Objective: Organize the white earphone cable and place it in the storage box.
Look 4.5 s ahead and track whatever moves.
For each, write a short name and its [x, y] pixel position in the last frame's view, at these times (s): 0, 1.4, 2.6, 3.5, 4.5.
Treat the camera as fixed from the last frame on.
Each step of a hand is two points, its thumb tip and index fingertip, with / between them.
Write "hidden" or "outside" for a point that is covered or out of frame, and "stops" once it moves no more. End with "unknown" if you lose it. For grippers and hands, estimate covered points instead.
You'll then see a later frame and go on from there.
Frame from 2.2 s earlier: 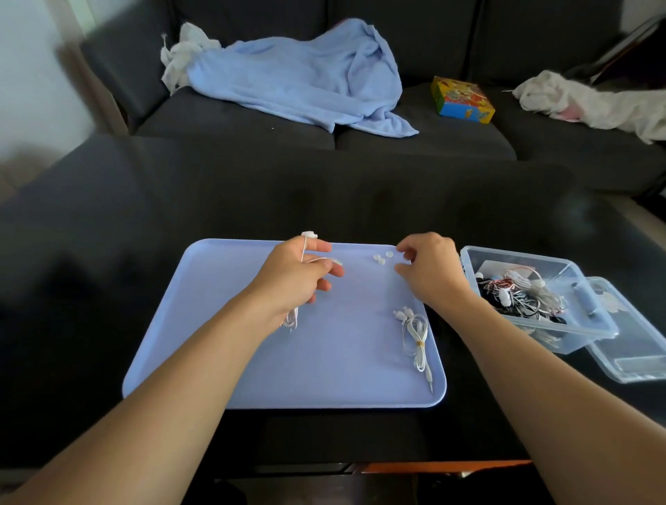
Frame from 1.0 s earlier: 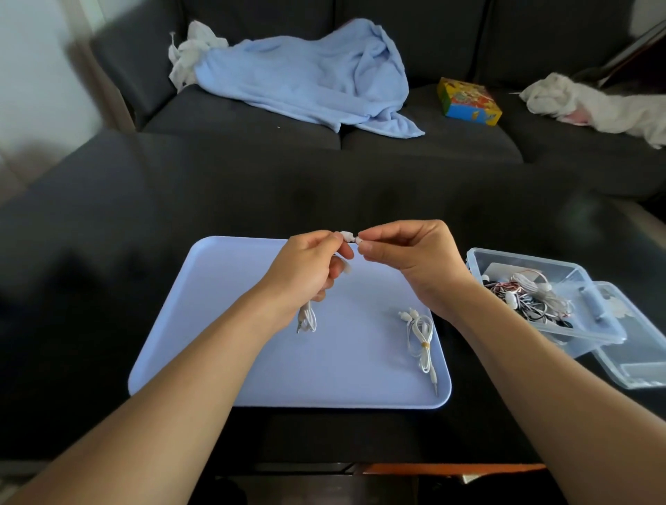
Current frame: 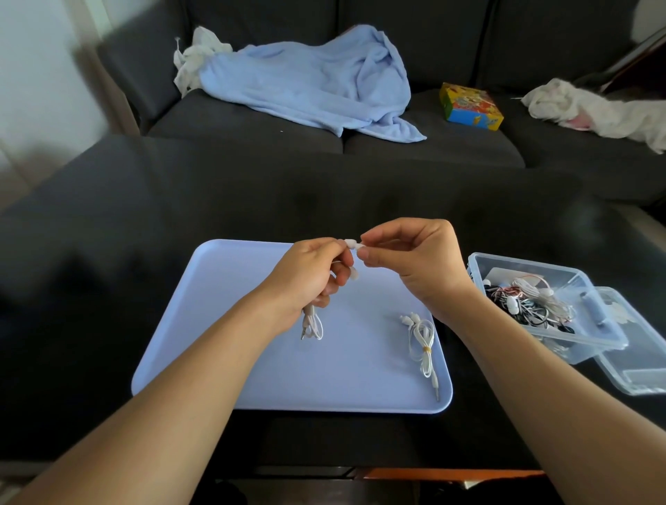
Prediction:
white earphones with coiled cable: [312, 315] [313, 316] [314, 313] [315, 317] [349, 315]
small white ear tip: [359, 246] [368, 252] [361, 252] [366, 255] [393, 243]
left hand: [340, 247]/[350, 270] [354, 249]/[370, 251] [352, 252]/[360, 251] [358, 257]/[365, 258] [378, 237]/[390, 246]
right hand: [362, 250]/[363, 240] [374, 261]/[372, 245] [364, 256]/[348, 246] [363, 262]/[353, 250] [390, 248]/[380, 237]

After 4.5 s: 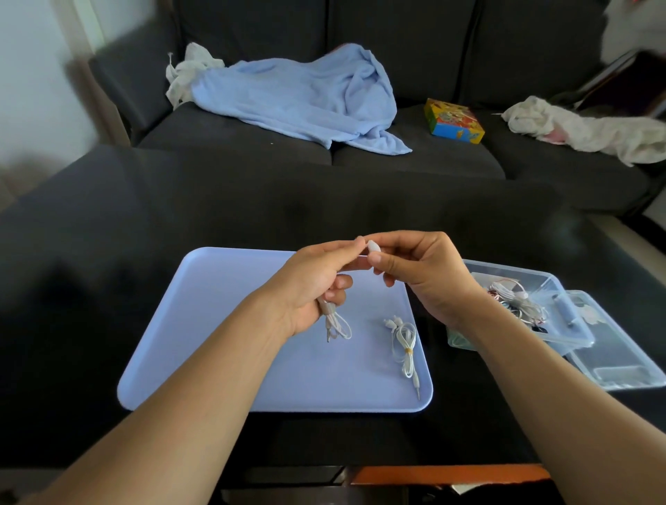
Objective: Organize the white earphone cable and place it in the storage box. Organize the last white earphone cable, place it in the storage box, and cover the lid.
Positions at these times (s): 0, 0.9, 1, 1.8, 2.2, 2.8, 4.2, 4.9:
white earphones with coiled cable: [334, 318] [541, 291] [530, 299] hidden hidden hidden hidden hidden
white earphones with yellow tie: [406, 347] [406, 347] [406, 347] [327, 311] [294, 294] [287, 280] [321, 278] [321, 295]
small white ear tip: hidden hidden hidden [384, 266] [370, 262] [345, 255] [347, 250] [355, 274]
left hand: [361, 243]/[372, 252] [449, 256]/[462, 270] [438, 276]/[427, 283] [358, 287]/[349, 290] [309, 303]/[313, 284] [318, 247]/[313, 253] [336, 243]/[353, 273] [347, 271]/[343, 303]
right hand: [372, 253]/[362, 243] [538, 270]/[532, 257] [521, 286]/[513, 272] [397, 271]/[390, 262] [372, 267]/[367, 269] [350, 255]/[342, 252] [352, 248]/[350, 238] [361, 275]/[357, 262]

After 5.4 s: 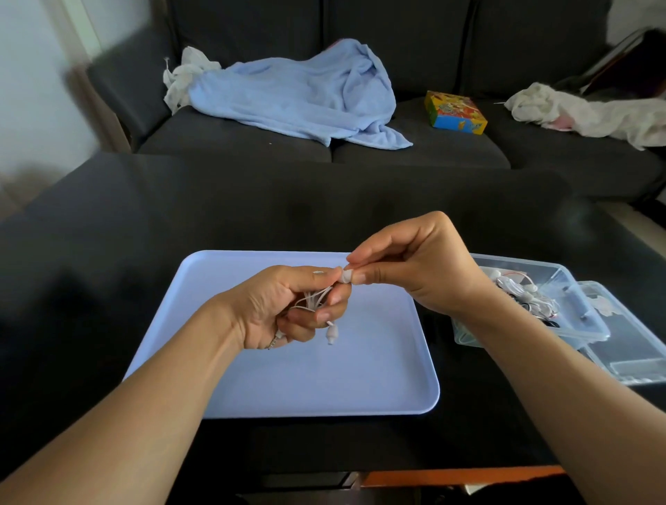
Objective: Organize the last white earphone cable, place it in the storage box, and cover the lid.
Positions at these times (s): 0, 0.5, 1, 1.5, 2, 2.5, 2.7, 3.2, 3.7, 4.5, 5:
white earphones with yellow tie: [315, 301] [330, 285] [322, 300] [325, 289] [329, 273] [331, 297] [332, 296] [323, 266] [297, 297] [301, 277] [308, 271]
small white ear tip: [348, 275] [358, 268] [361, 274] [363, 259] [362, 243] [372, 271] [374, 270] [349, 233] [332, 231] [307, 228] [323, 238]
left hand: [348, 276]/[332, 305] [353, 266]/[344, 301] [355, 268]/[341, 298] [357, 256]/[356, 288] [354, 238]/[362, 271] [366, 265]/[361, 300] [367, 264]/[362, 298] [343, 232]/[358, 254] [324, 245]/[314, 258] [324, 261]/[318, 246] [338, 264]/[344, 249]
right hand: [354, 275]/[348, 257] [362, 276]/[360, 263] [365, 276]/[344, 266] [367, 270]/[356, 252] [367, 251]/[360, 233] [372, 277]/[355, 271] [374, 274]/[355, 268] [387, 255]/[381, 243] [381, 268]/[390, 268] [353, 254]/[340, 252] [360, 259]/[357, 251]

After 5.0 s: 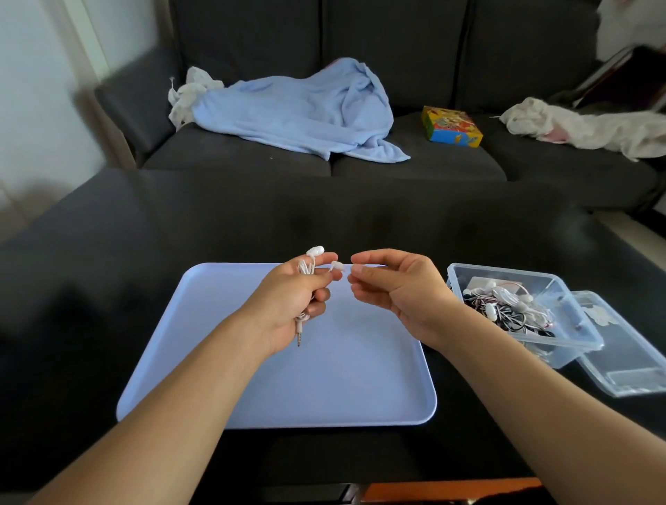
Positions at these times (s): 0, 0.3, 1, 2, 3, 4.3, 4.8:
white earphones with yellow tie: [306, 282] [302, 288] [303, 286] [306, 294] [318, 294] [307, 298] [301, 289]
small white ear tip: [321, 250] [319, 250] [322, 252] [339, 261] [342, 273] [331, 260] [318, 248]
small white ear tip: [348, 270] [353, 272] [352, 269] [357, 285] hidden [359, 272] [350, 259]
left hand: [335, 276]/[340, 261] [335, 266]/[341, 264] [340, 270]/[347, 268] [346, 287]/[356, 286] [354, 299]/[355, 304] [355, 272]/[361, 279] [345, 261]/[355, 264]
right hand: [356, 270]/[353, 263] [354, 281]/[349, 272] [356, 273]/[350, 262] [363, 295]/[350, 289] [349, 309]/[338, 286] [355, 287]/[352, 264] [358, 262]/[351, 249]

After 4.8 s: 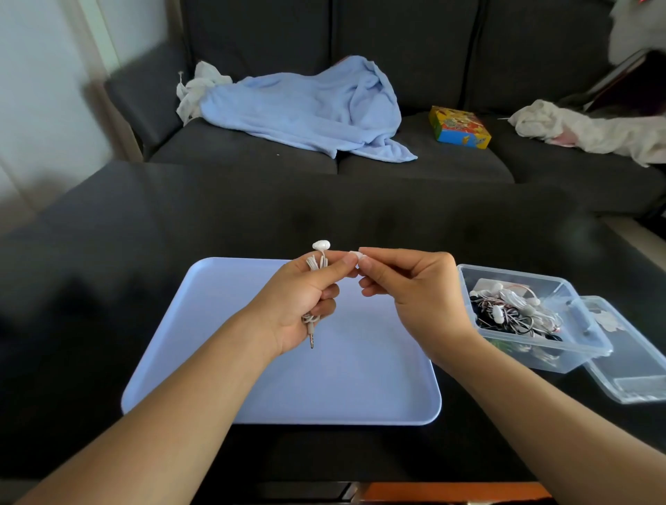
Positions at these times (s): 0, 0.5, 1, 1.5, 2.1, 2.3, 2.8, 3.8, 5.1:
white earphones with yellow tie: [316, 283] [326, 296] [378, 307] [575, 319] [579, 333] [608, 338] [608, 338] hidden hidden
clear plastic storage box: [533, 315] [533, 315] [533, 315] [533, 315] [533, 315] [520, 322] [511, 322] [504, 323] [372, 283]
clear plastic lid with sticker: [626, 350] [626, 350] [626, 350] [626, 350] [626, 350] [626, 350] [604, 344] [499, 297] [378, 256]
small white ear tip: [326, 245] [348, 265] [376, 264] hidden hidden hidden hidden hidden hidden
small white ear tip: [358, 256] [374, 278] [401, 273] hidden hidden hidden hidden hidden hidden
left hand: [353, 258]/[364, 262] [369, 283]/[373, 293] [395, 269]/[403, 283] [478, 266]/[494, 276] [502, 328]/[489, 312] [483, 327]/[480, 317] [542, 366]/[520, 302] [466, 285]/[450, 261] [306, 256]/[308, 265]
right hand: [367, 260]/[360, 247] [372, 287]/[359, 274] [406, 275]/[390, 267] [549, 275]/[541, 271] [498, 309]/[487, 296] [523, 292]/[509, 274] [572, 368]/[609, 347] [518, 288]/[513, 267] [436, 265]/[438, 284]

